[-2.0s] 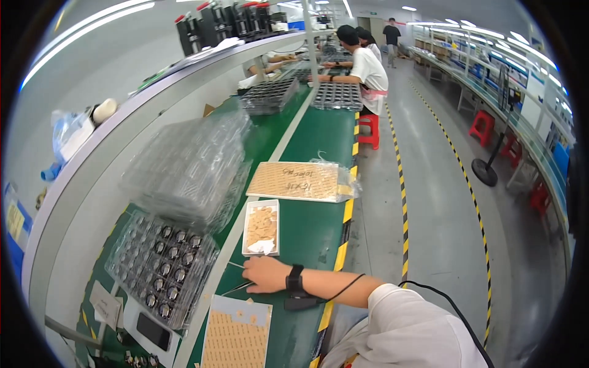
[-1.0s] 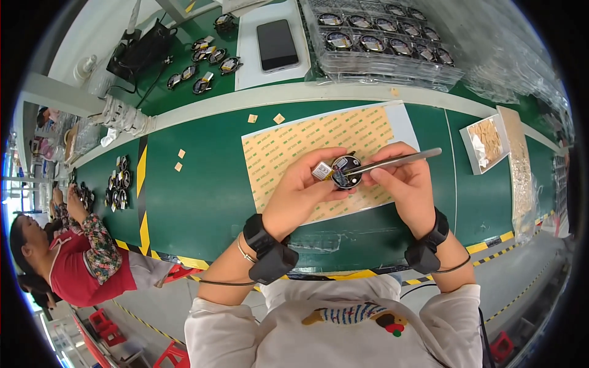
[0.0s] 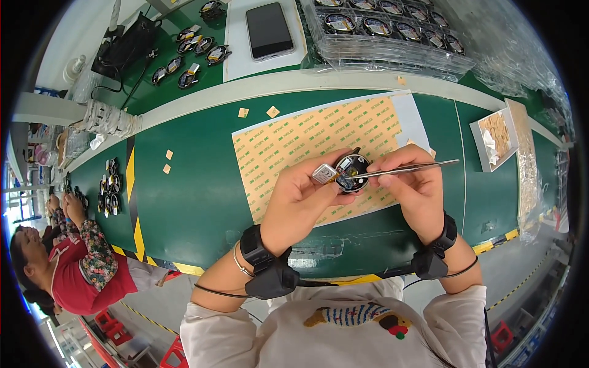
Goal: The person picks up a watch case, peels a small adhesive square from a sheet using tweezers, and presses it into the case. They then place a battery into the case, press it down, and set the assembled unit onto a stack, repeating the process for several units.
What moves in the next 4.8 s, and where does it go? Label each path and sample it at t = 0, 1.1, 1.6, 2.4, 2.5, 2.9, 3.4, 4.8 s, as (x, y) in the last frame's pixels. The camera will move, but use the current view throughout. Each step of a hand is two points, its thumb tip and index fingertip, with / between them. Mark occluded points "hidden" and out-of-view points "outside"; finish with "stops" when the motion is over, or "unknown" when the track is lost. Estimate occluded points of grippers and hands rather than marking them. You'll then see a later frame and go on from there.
metal tweezers: (405, 169) (441, 123) (445, 123) (407, 178) (405, 191) (407, 174) (432, 161) (414, 197)
round black watch case with battery: hidden (332, 168) (334, 169) (341, 179) (338, 180) (341, 176) (357, 192) (359, 169)
small tan adhesive square: hidden (394, 134) (405, 144) (343, 175) (340, 177) (341, 175) hidden hidden
right hand: (382, 182)/(384, 167) (429, 127)/(429, 120) (435, 124)/(432, 123) (382, 182)/(384, 169) (379, 189)/(382, 178) (382, 180)/(385, 170) (400, 165)/(391, 155) (369, 178)/(377, 178)

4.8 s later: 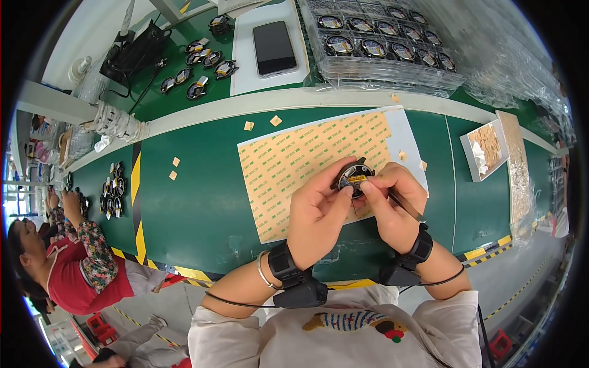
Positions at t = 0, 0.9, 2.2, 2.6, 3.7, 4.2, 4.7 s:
metal tweezers: (405, 204) (406, 175) (386, 215) (402, 233) (350, 234) (448, 137) (423, 128)
round black watch case with battery: (354, 179) (352, 186) (353, 219) (361, 238) (331, 243) (328, 239) (328, 239)
round black watch case with battery: hidden hidden hidden (128, 160) (134, 164) (141, 157) (215, 139)
left hand: (349, 191)/(355, 159) (352, 198)/(360, 168) (362, 230)/(363, 212) (369, 247)/(358, 238) (146, 165)/(133, 156) (149, 159)/(137, 148) (205, 140)/(222, 120)
right hand: (363, 188)/(371, 188) (361, 184)/(367, 177) (361, 224)/(354, 214) (372, 240)/(379, 231) (346, 236)/(346, 229) (439, 132)/(425, 138) (408, 129)/(407, 123)

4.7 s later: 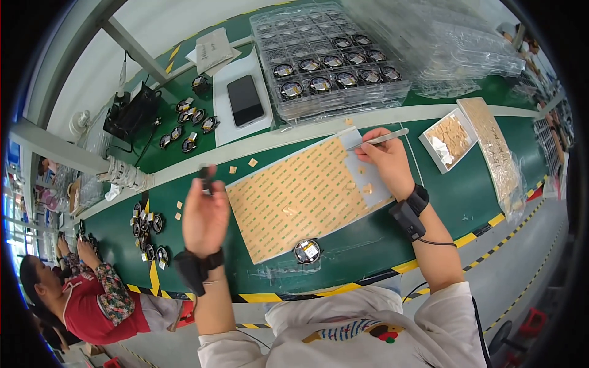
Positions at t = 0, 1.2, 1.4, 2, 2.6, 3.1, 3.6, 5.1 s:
metal tweezers: (379, 140) (377, 157) (376, 163) (358, 198) (354, 209) (355, 198) (347, 211) (354, 191)
round black watch case with battery: (206, 181) (288, 203) (298, 202) (306, 205) (307, 204) (305, 204) (326, 226) (320, 206)
small tan adhesive square: (343, 153) (339, 170) (336, 181) (311, 205) (311, 204) (309, 204) hidden hidden
left hand: (200, 183)/(211, 167) (277, 191)/(296, 189) (286, 190)/(304, 185) (300, 199)/(313, 188) (308, 210)/(313, 187) (302, 208)/(310, 183) (321, 222)/(335, 210) (318, 215)/(321, 199)
right hand: (366, 145)/(365, 140) (376, 156)/(372, 151) (373, 164)/(369, 159) (340, 204)/(341, 197) (336, 209)/(332, 203) (337, 204)/(335, 197) (335, 200)/(323, 187) (327, 209)/(338, 201)

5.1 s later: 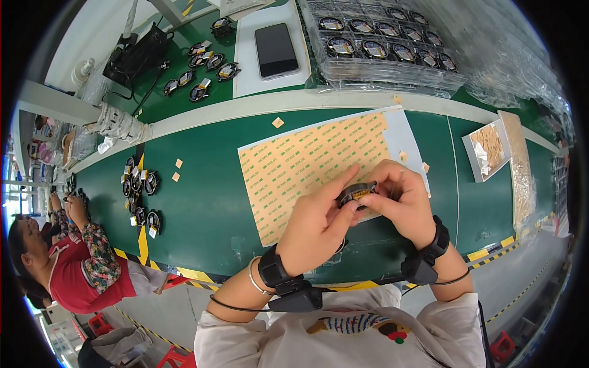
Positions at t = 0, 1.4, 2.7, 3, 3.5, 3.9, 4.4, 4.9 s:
metal tweezers: (398, 182) (441, 140) (404, 166) (401, 191) (401, 177) (415, 175) (399, 195) (397, 178)
round black watch case with battery: (357, 193) (328, 244) stops
round black watch case with battery: (152, 182) (159, 173) (343, 179) (339, 182) (337, 185) (356, 200) (351, 182) (349, 177)
left hand: (352, 204)/(359, 184) (153, 173)/(149, 175) (329, 181)/(347, 161) (340, 185)/(349, 170) (331, 190)/(348, 169) (346, 199)/(365, 185) (345, 184)/(358, 168) (347, 178)/(354, 160)
right hand: (363, 197)/(377, 190) (433, 135)/(423, 138) (392, 166)/(390, 160) (381, 190)/(381, 179) (387, 183)/(384, 173) (393, 171)/(384, 159) (366, 189)/(370, 183) (362, 185)/(369, 179)

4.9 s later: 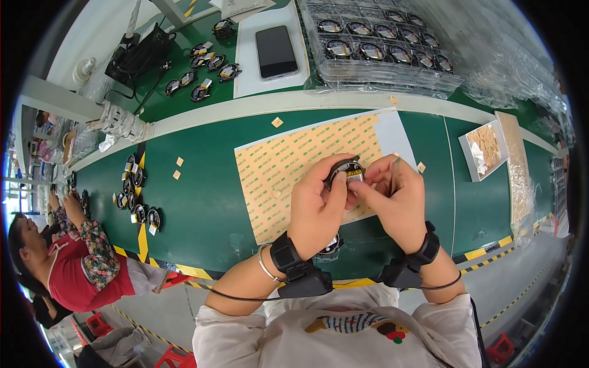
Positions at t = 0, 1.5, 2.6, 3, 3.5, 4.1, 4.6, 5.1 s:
metal tweezers: (393, 177) (399, 172) (371, 192) (401, 166) (405, 164) (398, 166) (419, 125) (428, 129)
round black watch case with battery: (346, 175) (354, 186) (356, 223) stops
round black watch case with battery: (154, 218) (154, 218) (151, 223) (208, 189) (356, 172) (348, 170) (326, 179) (329, 177)
left hand: (344, 176)/(352, 158) (351, 202)/(357, 181) (165, 222)/(151, 226) (230, 187)/(213, 167) (343, 173)/(357, 160) (336, 173)/(353, 161) (322, 178)/(333, 168) (325, 181)/(335, 169)
right hand: (360, 183)/(366, 178) (360, 191)/(375, 183) (370, 206)/(374, 201) (392, 170)/(387, 175) (389, 167)/(394, 157) (383, 176)/(389, 164) (405, 124)/(405, 118) (415, 126)/(414, 125)

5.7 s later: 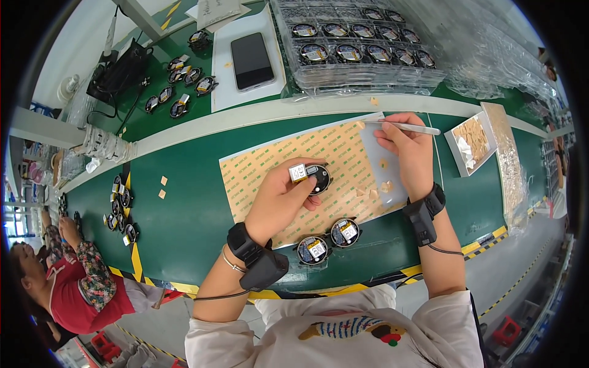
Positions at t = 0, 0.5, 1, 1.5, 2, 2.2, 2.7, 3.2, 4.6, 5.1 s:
metal tweezers: (403, 126) (413, 130) (380, 176) (371, 206) (385, 167) (424, 155) (377, 201) (385, 195) (362, 192) (347, 226)
round black watch case with battery: (316, 179) (308, 178) (319, 184) (314, 187) (319, 183) (330, 194) (326, 186) (329, 182) (338, 204) (344, 237)
small tan adhesive square: (360, 125) (361, 130) (319, 184) (323, 187) (328, 189) hidden hidden hidden hidden hidden
left hand: (311, 181)/(322, 166) (307, 186)/(317, 164) (319, 198)/(328, 167) (319, 188)/(321, 170) (315, 192)/(325, 167) (322, 193)/(335, 176) (321, 183)/(328, 174) (322, 188)/(329, 163) (325, 214)/(318, 198) (132, 227)/(129, 238)
right hand: (388, 124)/(388, 121) (395, 129)/(394, 127) (356, 181)/(360, 173) (348, 198)/(348, 194) (374, 170)/(372, 162) (392, 157)/(388, 145) (345, 192)/(349, 183) (340, 190)/(348, 191) (347, 204)/(354, 198) (353, 233)/(354, 220)

